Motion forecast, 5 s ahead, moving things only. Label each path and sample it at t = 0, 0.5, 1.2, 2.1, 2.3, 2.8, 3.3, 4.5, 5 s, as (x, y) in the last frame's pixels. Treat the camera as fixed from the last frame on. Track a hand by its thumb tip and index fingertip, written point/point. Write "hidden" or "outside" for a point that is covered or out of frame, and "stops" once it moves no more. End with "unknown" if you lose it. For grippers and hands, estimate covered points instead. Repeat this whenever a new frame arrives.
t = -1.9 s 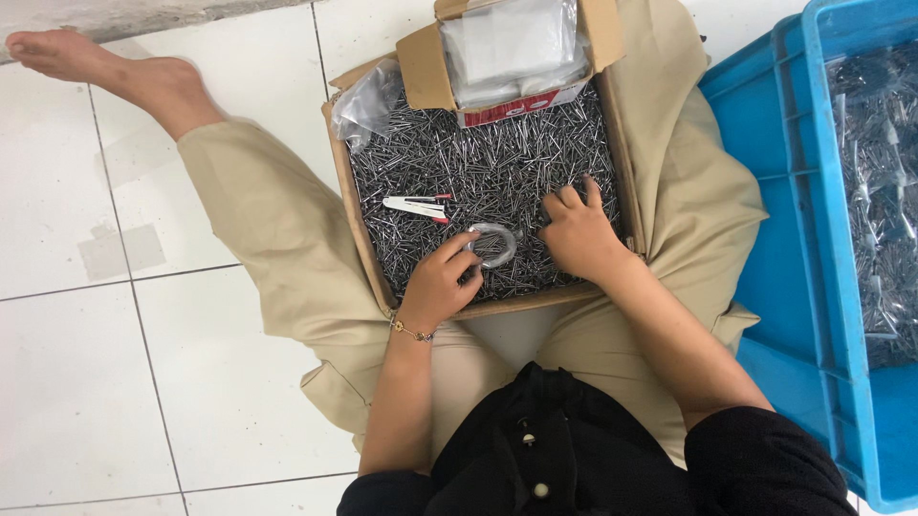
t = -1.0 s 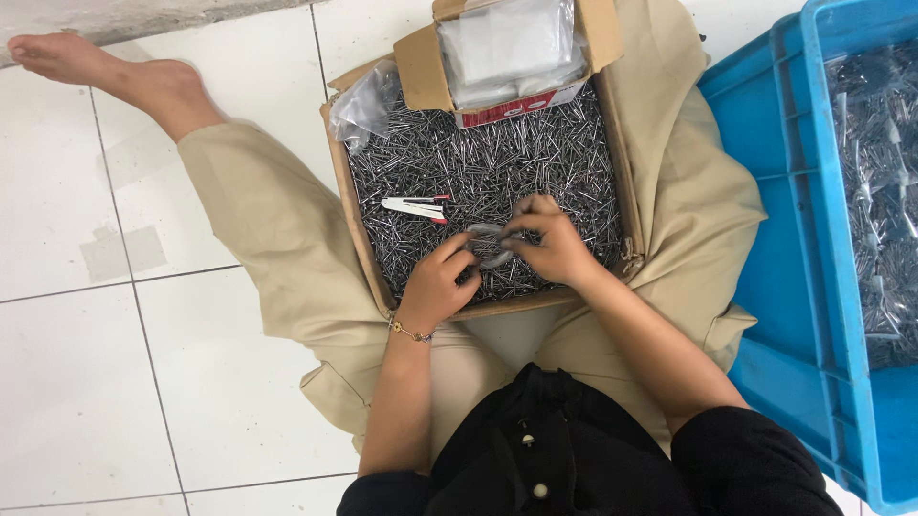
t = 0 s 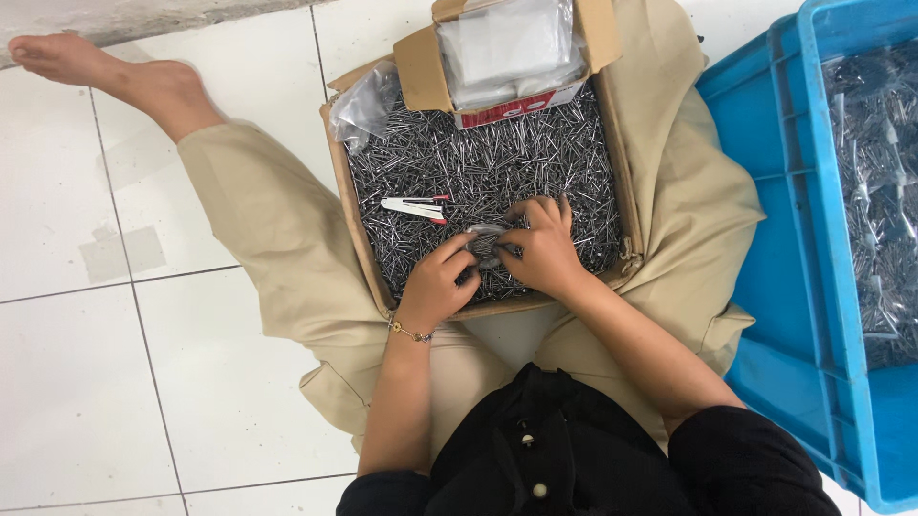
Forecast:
right hand: (501, 251)/(503, 244) (500, 245)/(500, 241) (493, 249)/(496, 240) (492, 243)/(489, 237) (536, 230)/(532, 217) (534, 252)/(526, 236) (539, 226)/(545, 217) (505, 247)/(510, 238) (506, 243)/(506, 233)

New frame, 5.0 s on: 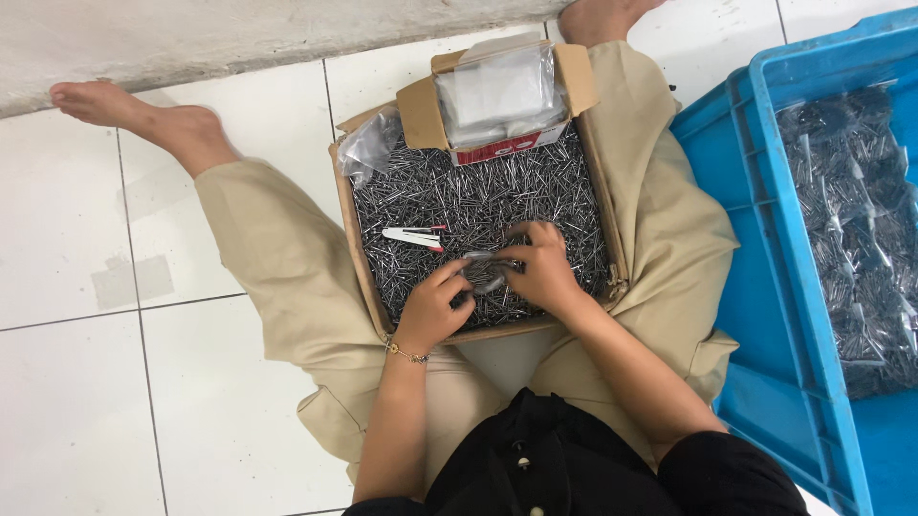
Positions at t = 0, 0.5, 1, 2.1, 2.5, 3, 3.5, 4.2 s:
right hand: (499, 269)/(498, 260) (489, 270)/(487, 261) (497, 263)/(496, 255) (533, 256)/(534, 250) (489, 267)/(488, 262) (527, 241)/(523, 237) (545, 253)/(555, 247) (536, 256)/(541, 248)

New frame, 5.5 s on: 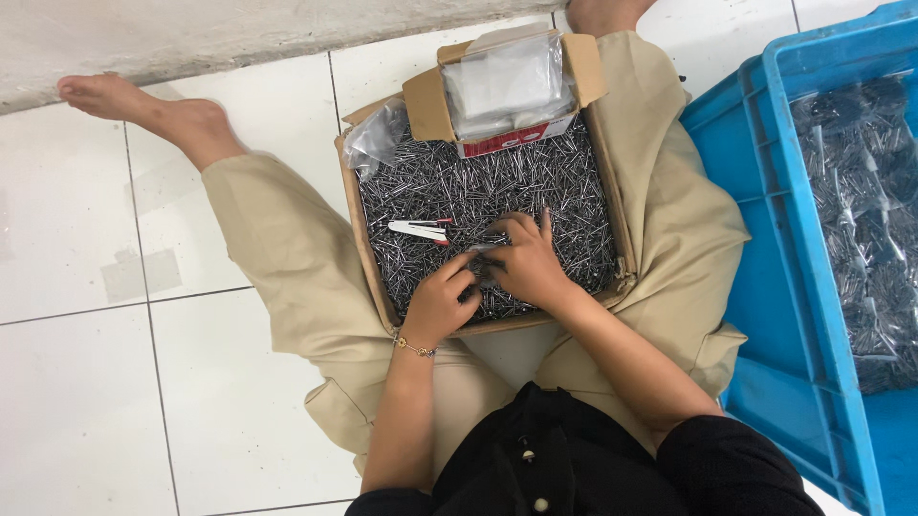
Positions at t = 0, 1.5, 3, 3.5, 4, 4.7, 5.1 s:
right hand: (490, 269)/(486, 258) (534, 265)/(541, 250) (499, 267)/(502, 262) (499, 267)/(496, 256) (494, 271)/(493, 263) (496, 268)/(493, 257) (513, 249)/(507, 240)

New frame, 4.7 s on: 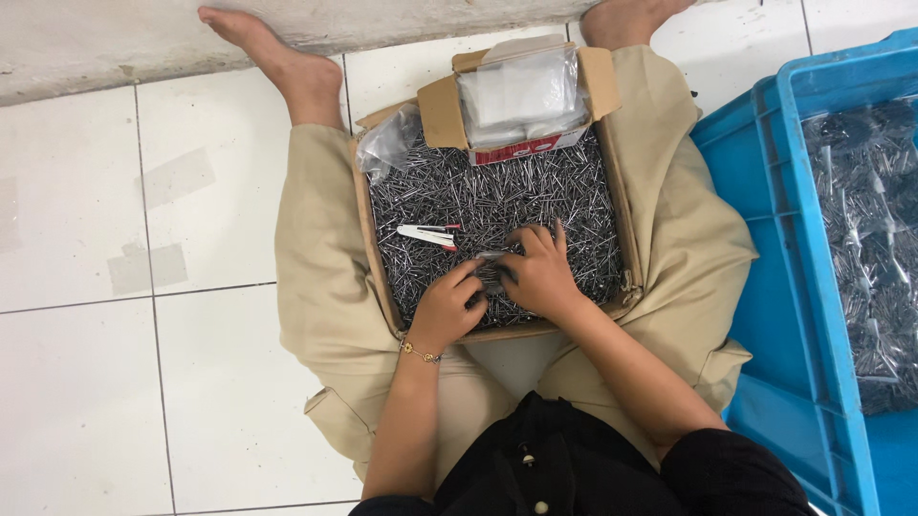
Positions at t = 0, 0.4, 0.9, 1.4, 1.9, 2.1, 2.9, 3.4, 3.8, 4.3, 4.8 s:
right hand: (504, 276)/(501, 264) (522, 258)/(516, 248) (550, 266)/(549, 247) (546, 256)/(549, 246) (520, 256)/(521, 251) (501, 261)/(506, 259) (507, 273)/(511, 264) (517, 279)/(521, 269) (515, 273)/(519, 266) (514, 276)/(516, 267) (508, 276)/(505, 266)

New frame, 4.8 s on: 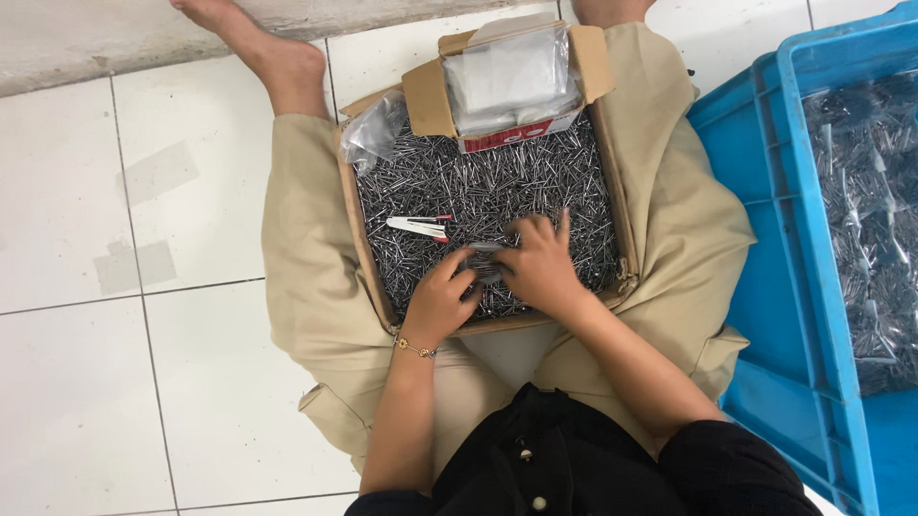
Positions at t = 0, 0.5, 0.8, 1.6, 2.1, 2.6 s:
right hand: (501, 268)/(498, 258) (550, 231)/(548, 221) (538, 235)/(544, 233) (527, 240)/(527, 232) (539, 239)/(542, 230) (521, 235)/(526, 229)

